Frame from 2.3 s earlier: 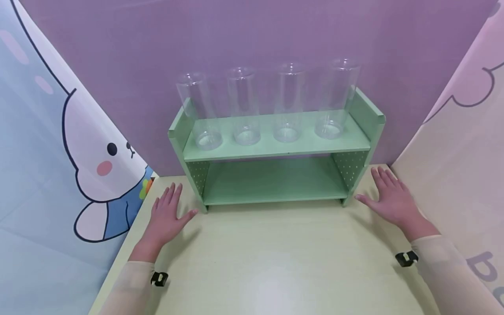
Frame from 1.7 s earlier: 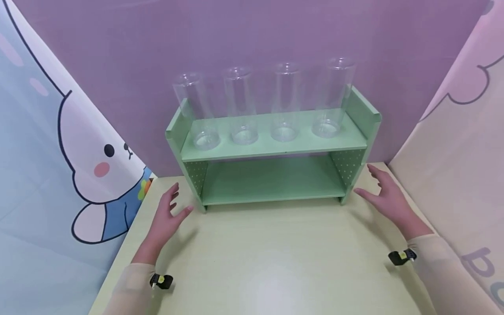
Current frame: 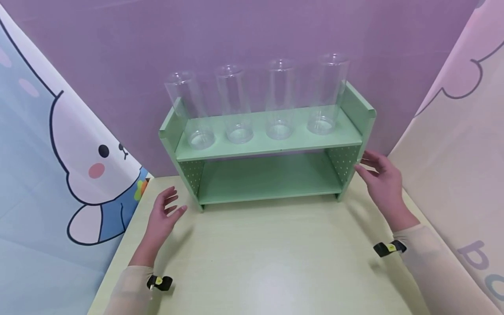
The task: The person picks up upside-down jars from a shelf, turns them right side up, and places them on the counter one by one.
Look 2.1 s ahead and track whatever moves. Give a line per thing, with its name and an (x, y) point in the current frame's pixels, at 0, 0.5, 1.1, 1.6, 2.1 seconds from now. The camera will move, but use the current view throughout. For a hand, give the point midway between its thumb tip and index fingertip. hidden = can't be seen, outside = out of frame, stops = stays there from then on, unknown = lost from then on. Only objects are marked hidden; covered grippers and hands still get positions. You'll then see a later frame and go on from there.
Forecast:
left hand: (178, 196) (177, 196) (171, 192) (172, 170) (179, 147)

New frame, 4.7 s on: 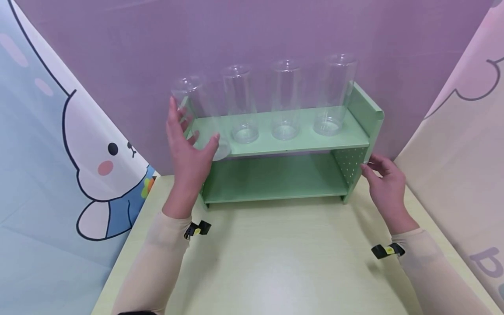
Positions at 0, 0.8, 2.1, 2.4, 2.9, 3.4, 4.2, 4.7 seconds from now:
clear plastic jar with lid: (204, 119) (237, 154) (270, 195) (270, 196) (275, 200) (279, 204) (283, 207) (284, 203)
left hand: (195, 115) (225, 153) (260, 197) (260, 198) (267, 202) (271, 205) (276, 208) (275, 209)
right hand: (364, 160) (364, 161) (364, 160) (371, 163) (327, 178) (301, 183) (284, 187) (287, 185)

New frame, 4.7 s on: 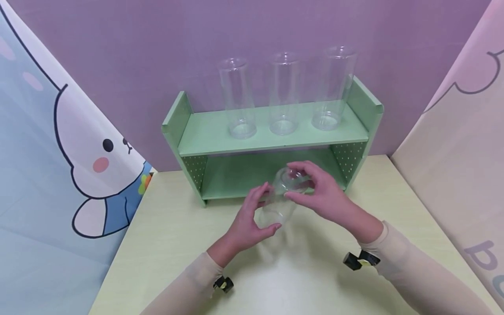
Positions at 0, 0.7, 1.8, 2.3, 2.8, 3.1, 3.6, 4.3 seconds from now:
clear plastic jar with lid: (282, 199) (286, 188) (285, 186) (279, 191) (276, 192) (274, 194) (271, 199) (271, 206)
left hand: (273, 205) (270, 207) (257, 200) (248, 193) (246, 187) (248, 186) (252, 184) (268, 187)
right hand: (285, 181) (296, 169) (307, 176) (305, 189) (300, 198) (296, 204) (288, 210) (278, 217)

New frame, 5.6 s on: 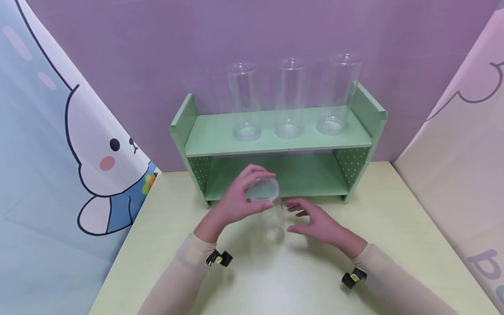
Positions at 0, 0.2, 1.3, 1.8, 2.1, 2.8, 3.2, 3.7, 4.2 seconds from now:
clear plastic jar with lid: (269, 213) (264, 213) (252, 214) (241, 209) (229, 207) (218, 204) stops
left hand: (273, 191) (268, 192) (254, 192) (244, 190) (231, 189) (218, 186) stops
right hand: (286, 215) (301, 205) (368, 155) stops

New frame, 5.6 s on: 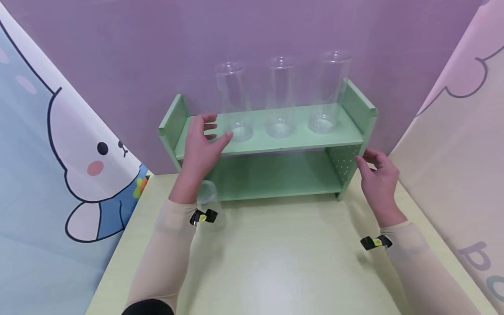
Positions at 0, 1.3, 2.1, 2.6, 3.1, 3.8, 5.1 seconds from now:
clear plastic jar with lid: (235, 102) (236, 103) (240, 111) (245, 121) (251, 135) (257, 154) (268, 189)
left hand: (222, 123) (234, 107) (238, 116) (243, 127) (250, 141) (255, 161) (265, 198)

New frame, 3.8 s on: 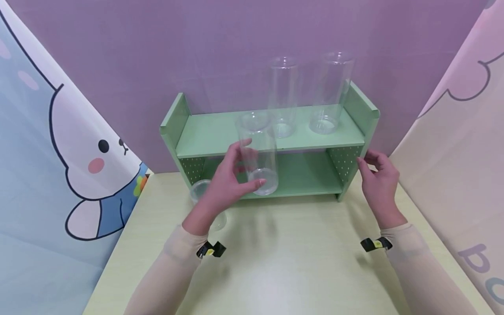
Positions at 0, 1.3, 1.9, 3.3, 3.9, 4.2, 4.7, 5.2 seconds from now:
clear plastic jar with lid: (259, 154) (269, 189) (269, 194) (275, 198) (284, 190) (288, 187) (286, 185) (283, 187)
left hand: (257, 161) (266, 197) (266, 203) (273, 204) (270, 207) (270, 205) (260, 195) (251, 185)
right hand: (360, 155) (360, 155) (360, 155) (269, 181) (286, 171) (296, 167) (311, 170) (312, 185)

